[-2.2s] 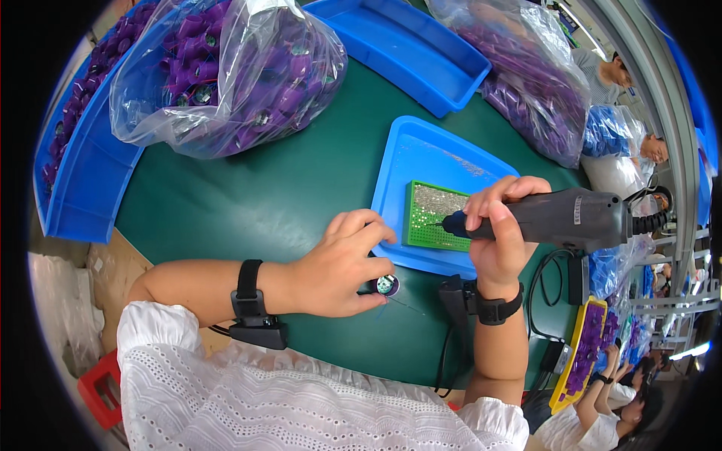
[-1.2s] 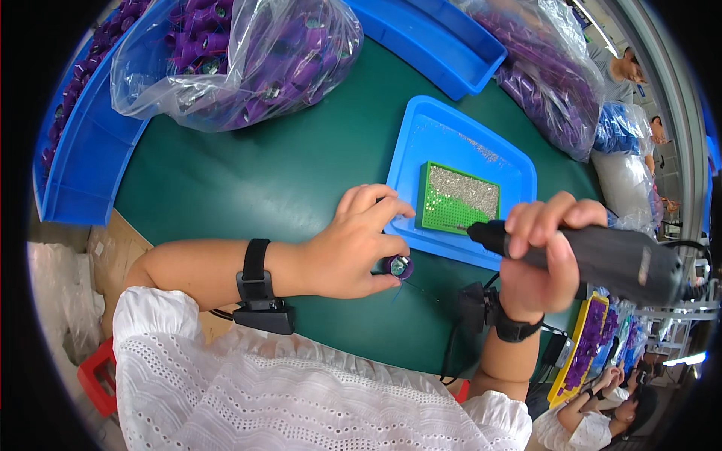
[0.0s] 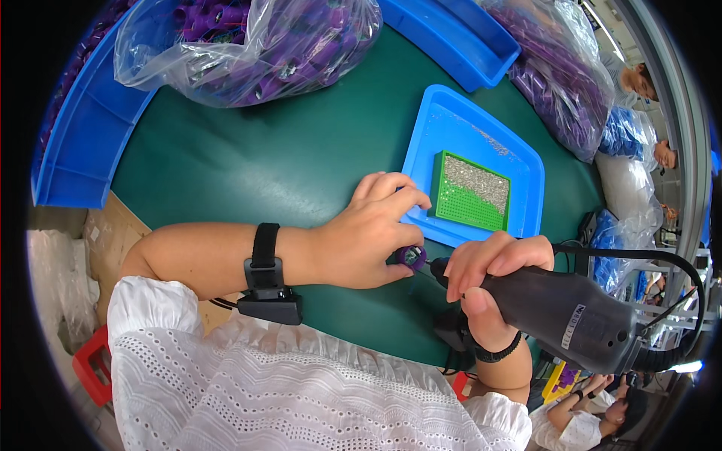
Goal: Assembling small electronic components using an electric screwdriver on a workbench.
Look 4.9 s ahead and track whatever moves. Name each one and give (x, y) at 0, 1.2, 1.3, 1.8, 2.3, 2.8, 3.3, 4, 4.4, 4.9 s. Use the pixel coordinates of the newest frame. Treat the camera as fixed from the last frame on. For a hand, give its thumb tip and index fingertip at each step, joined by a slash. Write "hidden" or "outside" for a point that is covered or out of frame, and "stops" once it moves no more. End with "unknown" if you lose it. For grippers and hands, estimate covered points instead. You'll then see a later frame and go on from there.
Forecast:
dark grey electric screwdriver: (541, 308) (541, 302) (539, 294) (593, 230) (580, 222) (576, 221) (597, 252) (552, 304) (547, 296) (548, 272)
right hand: (459, 291)/(503, 264) (449, 286)/(491, 268) (451, 283)/(495, 256) (551, 202)/(576, 183) (531, 196)/(557, 181) (525, 193)/(552, 179) (557, 222)/(589, 207) (481, 283)/(523, 264) (472, 276)/(515, 256) (466, 260)/(504, 244)

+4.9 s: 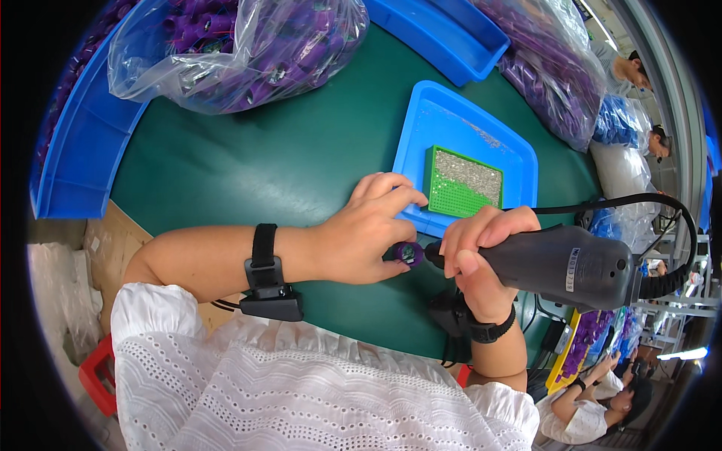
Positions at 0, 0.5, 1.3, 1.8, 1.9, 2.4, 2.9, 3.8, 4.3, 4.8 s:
dark grey electric screwdriver: (538, 263) (562, 298) (616, 344) (566, 294) (560, 294) (602, 298) (621, 304) (613, 293) stops
handful of purple round housings: hidden hidden hidden hidden hidden hidden hidden (71, 136) (66, 135) (56, 124)
right hand: (454, 254)/(492, 236) (494, 285)/(536, 253) (631, 347)/(664, 337) (618, 300)/(648, 290) (617, 299)/(645, 284) (612, 292)/(637, 273) (610, 287)/(634, 266) (598, 266)/(617, 246) unknown

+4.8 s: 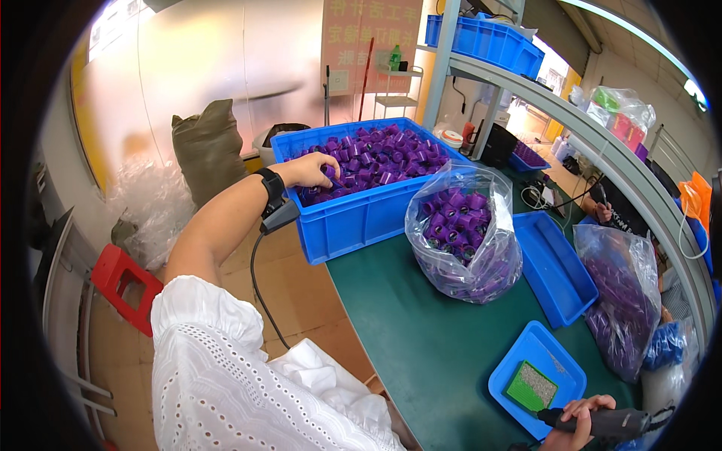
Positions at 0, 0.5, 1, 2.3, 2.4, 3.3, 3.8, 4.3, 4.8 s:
dark grey electric screwdriver: (598, 423) (597, 420) (599, 419) hidden hidden hidden hidden hidden outside
handful of purple round housings: (327, 174) (320, 154) (327, 129) (514, 335) (511, 333) (503, 329) (520, 330) stops
left hand: (329, 189)/(336, 180) (328, 165)/(333, 157) (335, 143)/(341, 134) (501, 327)/(515, 325) (499, 325)/(513, 323) (486, 325)/(505, 313) (513, 348)/(540, 323) (506, 348)/(509, 343) (504, 357)/(516, 351)

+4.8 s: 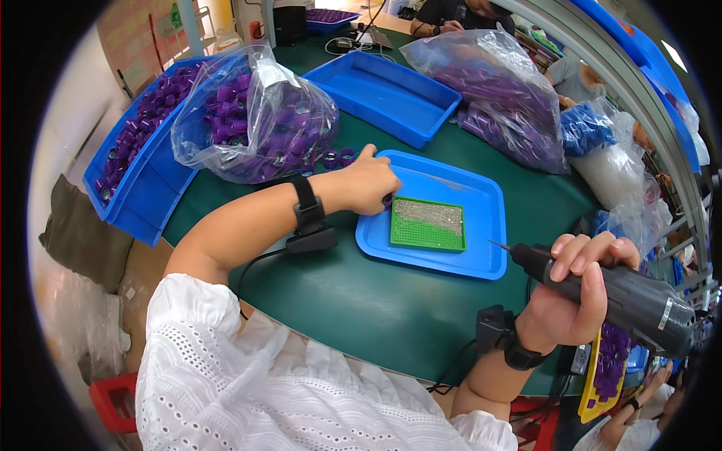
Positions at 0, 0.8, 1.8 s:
dark grey electric screwdriver: (611, 291) (566, 218) (591, 235)
purple round housing with circuit board: (387, 200) (380, 292) (380, 292)
green screw holder tray: (428, 223) (429, 226) (440, 209)
left hand: (376, 207)/(386, 194) (406, 241)/(419, 184) (412, 229)/(444, 171)
right hand: (593, 273)/(622, 234) (541, 204)/(553, 183) (569, 218)/(580, 192)

